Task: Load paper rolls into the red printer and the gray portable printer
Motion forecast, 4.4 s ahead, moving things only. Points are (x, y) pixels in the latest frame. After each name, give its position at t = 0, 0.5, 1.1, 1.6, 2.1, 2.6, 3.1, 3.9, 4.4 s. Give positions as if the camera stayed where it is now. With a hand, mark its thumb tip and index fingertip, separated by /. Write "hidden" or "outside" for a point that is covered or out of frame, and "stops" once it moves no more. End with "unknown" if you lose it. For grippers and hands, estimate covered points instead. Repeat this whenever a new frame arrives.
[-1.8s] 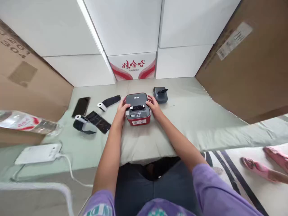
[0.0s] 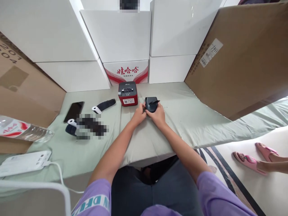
white-ended paper roll with tapered black tail: hidden hidden hidden hidden hidden hidden (137, 84) (101, 114) (105, 113)
white paper roll with dark gray tail: (72, 123) (72, 123) (72, 123) (72, 123) (72, 123) (72, 123) (72, 123) (72, 123) (69, 109)
left hand: (144, 113)/(146, 107) (142, 112)/(145, 108) (139, 110)/(143, 106) (142, 106)/(144, 103) (149, 106)/(149, 106) (147, 105)/(148, 105) (135, 90)/(131, 82) (101, 114)/(93, 110) (69, 110)/(61, 110)
right hand: (147, 111)/(155, 102) (146, 111)/(156, 102) (145, 115)/(155, 105) (142, 117)/(155, 103) stops

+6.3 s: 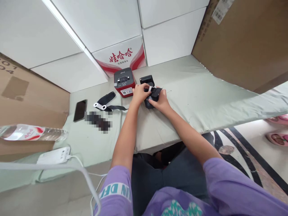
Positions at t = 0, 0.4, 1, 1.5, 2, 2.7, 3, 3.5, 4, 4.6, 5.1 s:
gray portable printer: (149, 95) (150, 96) (151, 96) (151, 96) (151, 96) (151, 96) (151, 97) (151, 97) (151, 97) (152, 82) (146, 80)
right hand: (149, 101)/(155, 88) (149, 100)/(156, 86) (152, 100)/(156, 86) (155, 96)/(157, 87) (156, 91)/(156, 88) (157, 90)/(156, 88) (157, 90)/(157, 88) (154, 90)/(155, 89) (157, 98)/(155, 91) (147, 90)/(154, 79) (137, 77)/(148, 59)

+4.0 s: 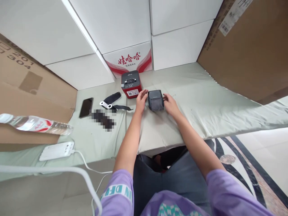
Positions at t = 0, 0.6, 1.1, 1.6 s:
gray portable printer: (156, 100) (157, 85) (152, 84) (152, 84)
left hand: (149, 95)/(147, 91) (147, 97)/(145, 90) (134, 93)/(126, 88) (125, 91)/(126, 93)
right hand: (161, 102)/(160, 95) (152, 93)/(160, 83) (144, 81)/(155, 64) (134, 93)/(141, 78)

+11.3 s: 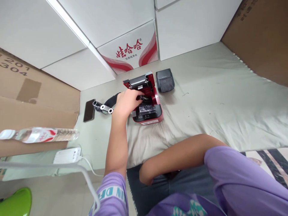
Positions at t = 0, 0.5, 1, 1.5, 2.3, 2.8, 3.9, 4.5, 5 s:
red printer with dark lid: (147, 105) (147, 105) (147, 105) (147, 105) (146, 105) (146, 105) (137, 83) stops
glossy black paper roll with wide tail: (144, 99) (144, 98) (146, 102) (145, 103) (134, 74) stops
left hand: (140, 100)/(145, 96) (140, 101)/(142, 97) (142, 104)/(146, 102) (136, 102)/(140, 105) (134, 102)/(132, 90) (135, 103)/(133, 90) (126, 83)/(126, 73) (121, 96)/(123, 93) (135, 102)/(138, 101)

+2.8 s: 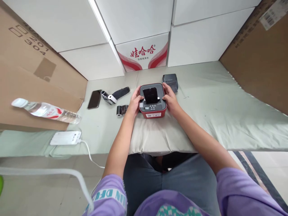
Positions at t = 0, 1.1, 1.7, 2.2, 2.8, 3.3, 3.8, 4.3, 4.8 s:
red printer with dark lid: (152, 101) (148, 80) stops
gray portable printer: (171, 82) (171, 82) (171, 82) (169, 83) (160, 108) (157, 112) (158, 112) (158, 113) (158, 115)
left hand: (143, 97)/(143, 85) (138, 79)/(139, 70) (132, 89)/(134, 86) (144, 95)/(147, 95) (149, 99)/(155, 96) (144, 114)/(149, 105) (147, 117)/(150, 107) (144, 115)/(147, 105) (145, 113)/(151, 113)
right hand: (161, 97)/(160, 82) (146, 88)/(155, 69) (180, 72)/(181, 67) (164, 93)/(178, 74) (155, 117)/(170, 99) (162, 118)/(157, 100) (167, 90)/(162, 94) (167, 90)/(161, 94) (165, 91)/(161, 95)

